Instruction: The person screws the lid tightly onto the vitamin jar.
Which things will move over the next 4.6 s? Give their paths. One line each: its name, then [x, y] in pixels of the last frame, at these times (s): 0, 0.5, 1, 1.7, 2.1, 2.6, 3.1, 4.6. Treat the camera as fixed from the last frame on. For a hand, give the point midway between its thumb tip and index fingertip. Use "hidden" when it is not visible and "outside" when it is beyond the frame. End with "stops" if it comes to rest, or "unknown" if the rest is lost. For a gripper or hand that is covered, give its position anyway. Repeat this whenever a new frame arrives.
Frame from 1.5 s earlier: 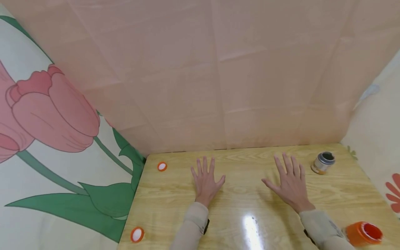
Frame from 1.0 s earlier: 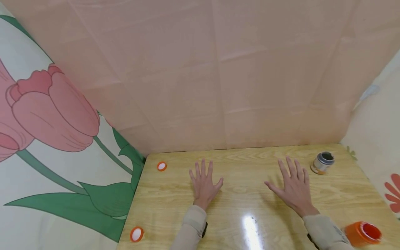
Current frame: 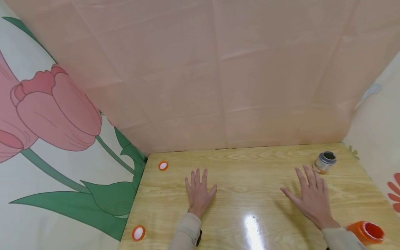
left hand: [219, 177] [217, 181] [213, 184] [208, 188] [207, 189] [203, 190] [200, 193] [193, 197]
right hand: [297, 179] [306, 183] [313, 184] [324, 185] [331, 184] [340, 186] [349, 192] unknown

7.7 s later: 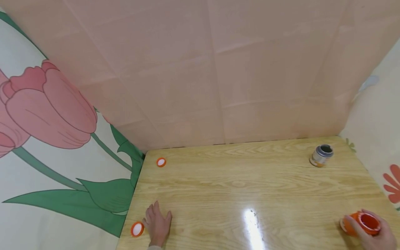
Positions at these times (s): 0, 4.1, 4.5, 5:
left hand: [170, 208] [147, 224] [149, 223] [151, 223]

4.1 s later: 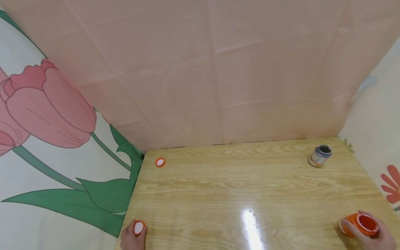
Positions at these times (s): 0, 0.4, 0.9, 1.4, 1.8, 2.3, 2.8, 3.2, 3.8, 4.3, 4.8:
orange vitamin jar: [359, 226] [359, 225] [358, 225] [358, 226] [356, 226] [352, 224] [347, 222] [345, 221] [340, 221] [336, 221] [334, 221]
orange lid with white liner: [139, 228] [140, 226] [142, 225] [145, 224] [147, 223] [149, 221] [154, 220] [155, 219] [159, 219] [162, 218] [164, 218]
left hand: [146, 224] [148, 223] [150, 223] [153, 222] [155, 221] [157, 219] [162, 218] [163, 217] [168, 217] [170, 217] [173, 216]

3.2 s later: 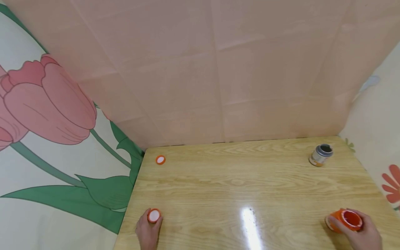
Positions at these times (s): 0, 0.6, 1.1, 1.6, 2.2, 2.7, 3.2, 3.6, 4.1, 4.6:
orange vitamin jar: [344, 220] [340, 220] [336, 220] [334, 220] [326, 220] [322, 220] [317, 221] [313, 220] [310, 219] [305, 219]
orange lid with white liner: [154, 216] [159, 216] [161, 215] [164, 215] [166, 215] [169, 215] [171, 216] [172, 216] [174, 215] [176, 215]
left hand: [163, 214] [168, 214] [170, 214] [172, 213] [176, 213] [178, 214] [181, 215] [181, 215] [183, 214] [185, 214]
right hand: [352, 216] [346, 214] [342, 214] [338, 213] [328, 212] [324, 212] [319, 214] [316, 214] [313, 215] [308, 214]

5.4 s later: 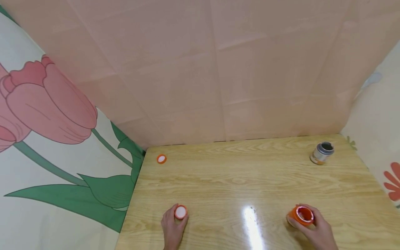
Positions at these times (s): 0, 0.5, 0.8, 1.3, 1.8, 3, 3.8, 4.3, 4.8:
orange vitamin jar: [301, 217] [297, 216] [295, 216] [291, 216] [289, 216] [282, 217] [279, 218] stops
orange lid with white liner: [181, 212] [184, 212] [184, 212] [186, 213] [188, 213] [195, 213] [202, 213] [204, 213] [207, 213]
left hand: [190, 211] [193, 211] [194, 211] [195, 211] [198, 211] [206, 211] [212, 212] [214, 211] [216, 212]
right hand: [303, 212] [298, 212] [297, 212] [293, 212] [290, 212] [283, 214] [280, 215] [278, 215] [277, 215]

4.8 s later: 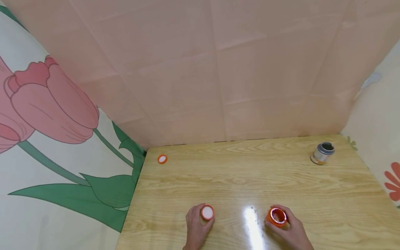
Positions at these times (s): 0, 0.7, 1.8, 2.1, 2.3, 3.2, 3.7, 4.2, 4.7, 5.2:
orange vitamin jar: [276, 218] [276, 218] [268, 219] [265, 219] [264, 220] [264, 220] [261, 218] [257, 217] [255, 216] [254, 216]
orange lid with white liner: [208, 212] [212, 212] [220, 214] [222, 213] [223, 212] [226, 210] [230, 209] [232, 209] [235, 211] [237, 212]
left hand: [217, 212] [221, 211] [229, 214] [231, 213] [231, 213] [236, 210] [239, 209] [243, 209] [246, 211] [248, 212]
right hand: [277, 215] [277, 215] [268, 217] [265, 218] [266, 218] [264, 219] [263, 218] [258, 216] stops

